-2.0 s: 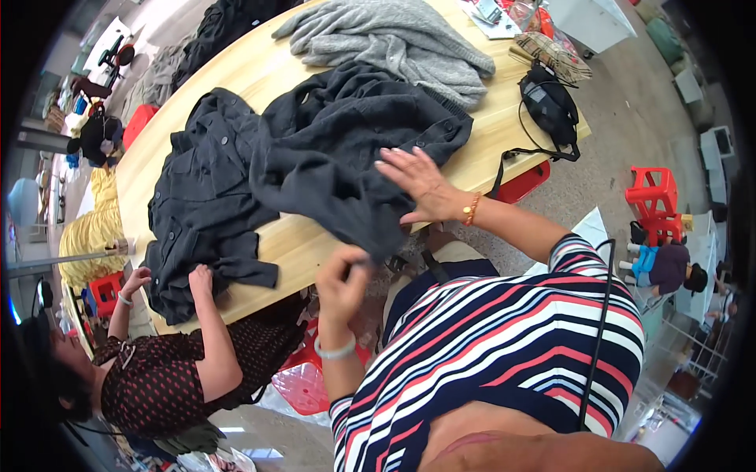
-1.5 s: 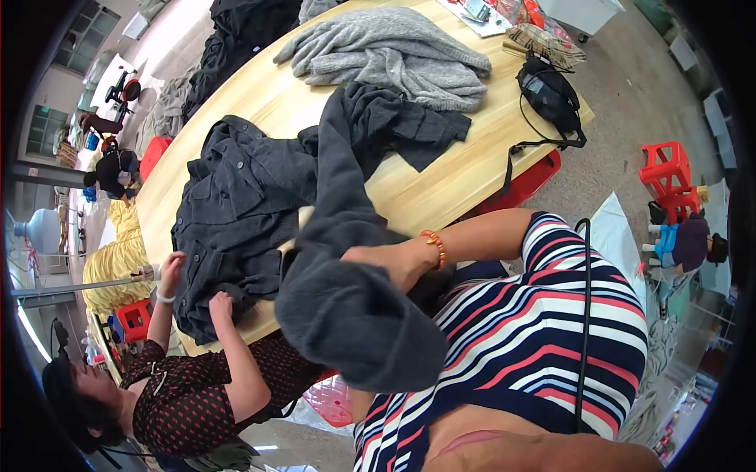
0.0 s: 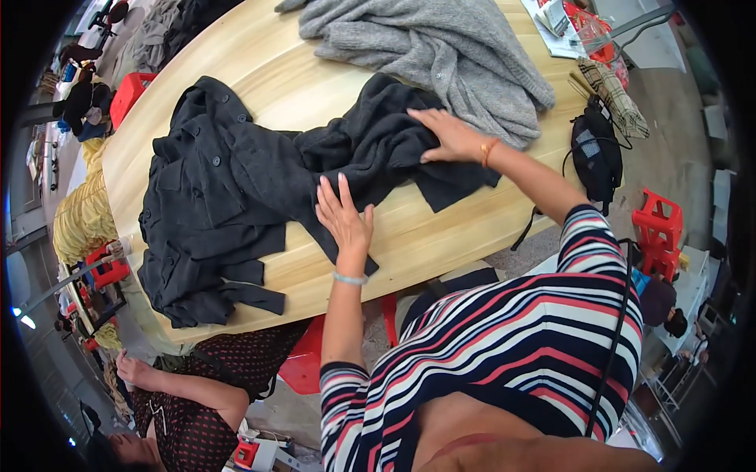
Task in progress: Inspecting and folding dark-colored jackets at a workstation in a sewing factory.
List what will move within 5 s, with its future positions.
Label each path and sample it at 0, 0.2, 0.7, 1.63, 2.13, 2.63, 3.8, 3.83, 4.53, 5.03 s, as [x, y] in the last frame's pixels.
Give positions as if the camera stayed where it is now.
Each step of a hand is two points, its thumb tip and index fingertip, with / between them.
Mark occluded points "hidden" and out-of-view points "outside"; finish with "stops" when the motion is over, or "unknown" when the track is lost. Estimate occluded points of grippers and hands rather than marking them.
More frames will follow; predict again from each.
dark gray buttoned knit jacket: [360, 159] [377, 180] [354, 221] [357, 173] [396, 178] [373, 207] [332, 296] [333, 294] [336, 291] [350, 212]
left hand: [367, 202]/[341, 176] [338, 201]/[336, 178] [350, 283]/[339, 264] [242, 227]/[205, 217] [359, 172]/[354, 141] [374, 292]/[358, 285] [338, 426]/[338, 413] [337, 434]/[338, 419] [257, 420]/[237, 402] [307, 287]/[292, 269]
right hand: [427, 154]/[412, 110] [446, 196]/[438, 185] [397, 168]/[405, 133] [471, 252]/[479, 242] [459, 196]/[460, 178] [456, 182]/[439, 170] [295, 291]/[270, 291] [294, 292]/[269, 291] [281, 179]/[273, 174] [419, 161]/[402, 135]

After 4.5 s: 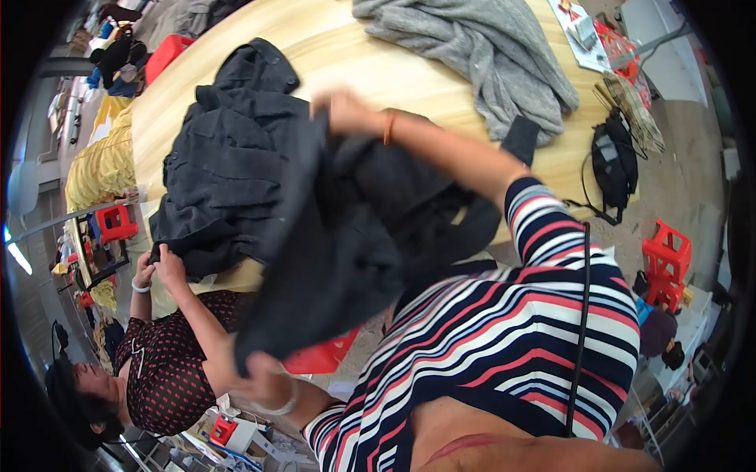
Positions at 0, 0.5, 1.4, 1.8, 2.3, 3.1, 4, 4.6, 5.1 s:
dark gray buttoned knit jacket: [360, 230] [379, 171] [380, 179] [375, 172] [385, 163] [365, 161] [375, 155] [373, 147] [381, 149]
left hand: [248, 361]/[230, 338] [323, 246]/[310, 223] [297, 261]/[305, 254] [290, 246]/[300, 248] [326, 225]/[330, 232] [353, 213]/[348, 208] [345, 179]/[345, 179] [347, 196]/[348, 185] [345, 195]/[348, 189]
right hand: [321, 124]/[314, 118] [451, 132]/[438, 106] [459, 132]/[454, 131] [437, 207]/[427, 185] [535, 67]/[535, 75] [364, 186]/[359, 183] [356, 192]/[355, 187] [356, 196]/[357, 189] [365, 201]/[357, 198]

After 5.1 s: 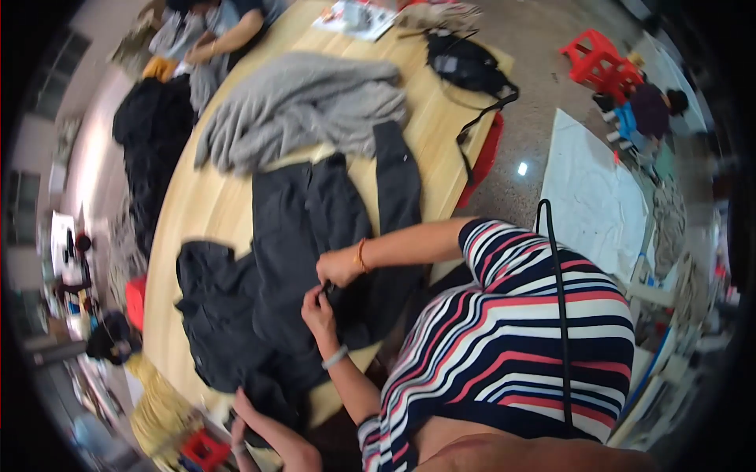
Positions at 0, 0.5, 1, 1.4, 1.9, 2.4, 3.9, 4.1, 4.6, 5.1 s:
dark gray buttoned knit jacket: [313, 242] [323, 256] [312, 239] [306, 260] [323, 257] [328, 256] [311, 251] [309, 253] [315, 250] [322, 257]
left hand: [321, 292]/[321, 286] [324, 293]/[316, 288] [325, 249]/[322, 248] [331, 250]/[330, 249] [332, 263]/[332, 259] [331, 269]/[328, 270] [338, 228]/[339, 228] [339, 230]/[341, 228] [340, 241]/[340, 236] [336, 250]/[335, 249]
right hand: [337, 283]/[331, 286] [347, 255]/[346, 254] [342, 252]/[338, 251] [338, 254]/[330, 248] [347, 254]/[339, 255] [352, 251]/[351, 244] [346, 231]/[338, 223] [347, 232]/[340, 225] [356, 236]/[349, 235] [355, 243]/[353, 238]

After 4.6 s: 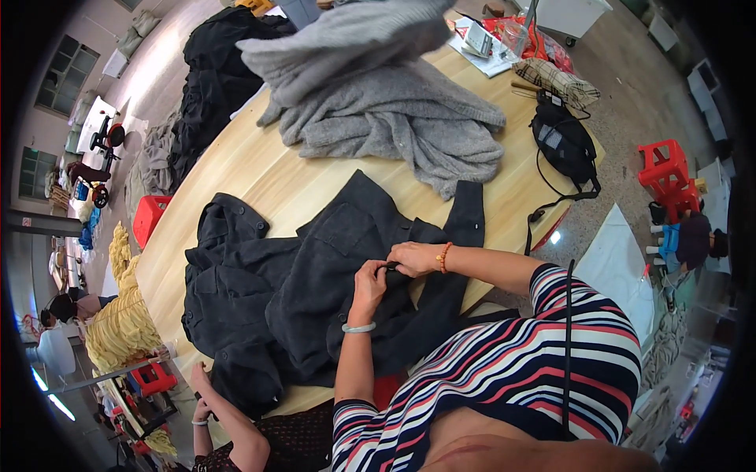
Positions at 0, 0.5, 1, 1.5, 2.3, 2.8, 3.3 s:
dark gray buttoned knit jacket: [354, 265] [359, 275] [351, 275] [348, 274] [350, 290] stops
left hand: [383, 267]/[384, 262] [375, 274]/[374, 271] [404, 233]/[402, 230] [410, 238]/[405, 234] [416, 230]/[414, 229] [410, 241]/[410, 236] [412, 244]/[413, 240]
right hand: [399, 269]/[392, 264] [396, 275]/[396, 269] [420, 250]/[422, 249] [421, 241]/[421, 238] [420, 234]/[410, 223] [426, 235]/[415, 235] [428, 233]/[418, 237]

